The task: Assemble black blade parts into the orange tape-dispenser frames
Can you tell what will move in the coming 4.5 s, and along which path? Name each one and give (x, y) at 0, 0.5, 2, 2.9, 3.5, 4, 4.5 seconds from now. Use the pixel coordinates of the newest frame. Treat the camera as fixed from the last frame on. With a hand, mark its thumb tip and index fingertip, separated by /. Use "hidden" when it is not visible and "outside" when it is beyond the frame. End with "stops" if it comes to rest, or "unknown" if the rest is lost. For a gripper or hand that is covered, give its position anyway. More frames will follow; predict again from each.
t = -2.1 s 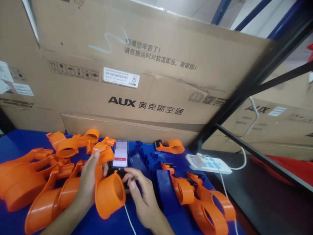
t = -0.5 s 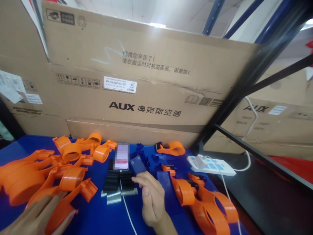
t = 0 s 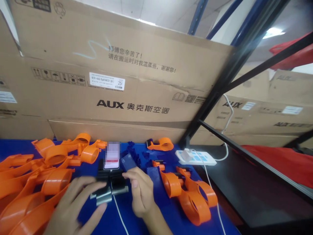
orange tape-dispenser frame: (170, 182) (170, 182) (167, 165) (100, 181) (100, 182) (101, 183) (102, 185)
translucent blue plastic plate: hidden hidden (124, 201) (123, 201) (123, 203) (125, 202) (153, 175)
black roller: (158, 161) (158, 161) (154, 136) (102, 147) stops
left hand: (108, 190)/(110, 178) (117, 174)/(116, 177) (127, 190)/(130, 181) (94, 157)/(111, 155) (94, 158)/(112, 155) unknown
right hand: (136, 180)/(123, 176) (133, 177)/(124, 171) (162, 162)/(168, 152) (138, 203)/(132, 194) (129, 211)/(127, 190) (130, 208)/(126, 186) (160, 178)/(162, 160)

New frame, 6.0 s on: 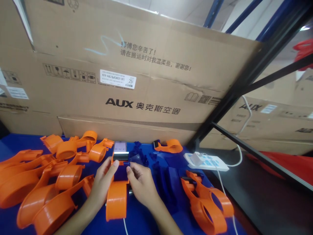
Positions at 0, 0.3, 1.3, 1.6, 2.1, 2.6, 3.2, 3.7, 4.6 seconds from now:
orange tape-dispenser frame: (116, 195) (117, 195) (107, 201) (113, 208) (119, 204) (119, 204) (118, 207) (115, 208) (115, 209)
black roller: (121, 157) (121, 157) (113, 157) (123, 165) (125, 164) (123, 167) stops
small blue plastic clip: (126, 164) (126, 165) (170, 160) (161, 160) hidden hidden hidden hidden hidden
left hand: (119, 159)/(120, 164) (119, 161)/(121, 162) (108, 159)/(115, 167) (119, 164)/(122, 166) (123, 167)/(123, 170) (125, 167)/(126, 167) (123, 163)/(122, 171) (124, 161)/(122, 182) (124, 165)/(124, 171)
right hand: (128, 166)/(128, 176) (129, 166)/(126, 175) (164, 154)/(163, 148) (163, 160)/(159, 156) (136, 170)/(136, 154) (131, 175)/(129, 158) (129, 175)/(130, 156) (132, 175)/(130, 158) (135, 172)/(130, 164)

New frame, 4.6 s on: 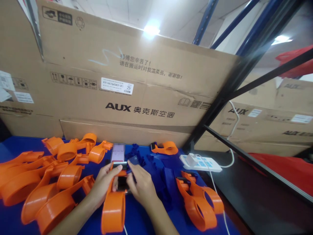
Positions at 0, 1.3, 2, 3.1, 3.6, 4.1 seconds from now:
orange tape-dispenser frame: (113, 205) (115, 205) (94, 202) (110, 207) (98, 199) (112, 189)
black roller: (120, 166) (121, 168) (123, 172) hidden hidden hidden
serrated metal blade strip: hidden hidden (104, 155) (124, 165) (124, 190) hidden
left hand: (122, 164)/(122, 170) (123, 166)/(123, 170) (101, 154)/(108, 153) (120, 162)/(118, 174) (104, 153)/(108, 165) (101, 153)/(110, 164)
right hand: (132, 171)/(127, 163) (131, 171)/(128, 162) (129, 172)/(125, 167) (131, 166)/(131, 168) (130, 185)/(128, 187) (120, 199)/(120, 173)

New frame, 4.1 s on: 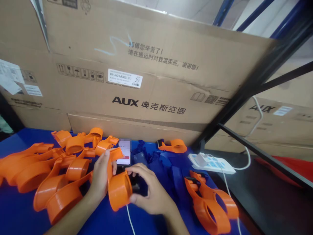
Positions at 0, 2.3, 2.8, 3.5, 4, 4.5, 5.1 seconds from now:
orange tape-dispenser frame: (118, 185) hidden (58, 210) stops
right hand: (127, 197)/(127, 170) (152, 164)/(146, 159) (157, 156)/(159, 150) (162, 153)/(160, 150) (173, 140)/(178, 140) (173, 140)/(184, 139) (174, 138)/(184, 134)

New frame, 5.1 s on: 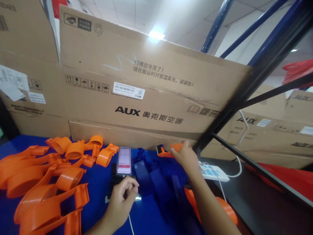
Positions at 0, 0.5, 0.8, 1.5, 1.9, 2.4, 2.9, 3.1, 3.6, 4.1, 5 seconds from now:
orange tape-dispenser frame: (174, 151) (150, 162) (128, 203) (129, 204) (126, 210) (125, 214) (124, 218) (127, 216) (127, 212) (126, 213) (124, 213)
black roller: (159, 149) (127, 162) (121, 165) (124, 168) (120, 169) (120, 172) (120, 175) stops
small blue plastic clip: hidden hidden hidden (133, 170) (131, 169) (172, 164) (160, 168) hidden hidden hidden hidden
left hand: (136, 185)/(138, 188) (136, 186)/(131, 167) (121, 176)/(123, 168) (124, 170)/(127, 166) (120, 172)/(125, 171) unknown
right hand: (173, 147)/(182, 143) (151, 156)/(157, 154) (144, 158)/(143, 170) (135, 174)/(138, 185) (136, 177)/(135, 185) (168, 162)/(167, 151) (162, 169)/(157, 160) (154, 168)/(150, 158) (135, 183)/(133, 165) (134, 183)/(133, 164) (133, 184)/(131, 167)

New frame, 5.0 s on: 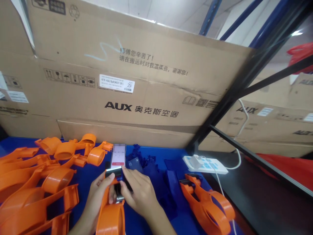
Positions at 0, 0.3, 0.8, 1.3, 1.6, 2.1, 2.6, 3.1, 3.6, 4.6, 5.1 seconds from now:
orange tape-dispenser frame: (111, 214) (110, 216) (107, 216) (111, 222) (113, 218) (101, 212) (91, 214) (93, 215) (97, 214) (105, 219) (92, 218)
black roller: (114, 172) (114, 173) (114, 173) (118, 179) (118, 178) (139, 163) (124, 178) hidden hidden hidden hidden
serrated metal blade strip: hidden hidden hidden hidden hidden (101, 165) (91, 166) (94, 166) (97, 165) (136, 165) (128, 194)
left hand: (115, 172)/(117, 176) (114, 172)/(118, 179) (115, 173)/(121, 179) (120, 178)/(121, 181) (121, 175)/(122, 178) (102, 167)/(112, 173) (88, 170)/(98, 164) (91, 169)/(103, 168) (95, 168)/(107, 168) (109, 177)/(114, 174) (92, 172)/(103, 170)
right hand: (123, 182)/(121, 165) (126, 180)/(121, 169) (169, 155)/(167, 152) (160, 155)/(157, 152) (126, 183)/(121, 173) (140, 167)/(138, 161) (120, 182)/(117, 174) (117, 179)/(109, 172) (126, 169)/(120, 165) (141, 165)/(139, 167) (127, 191)/(127, 196)

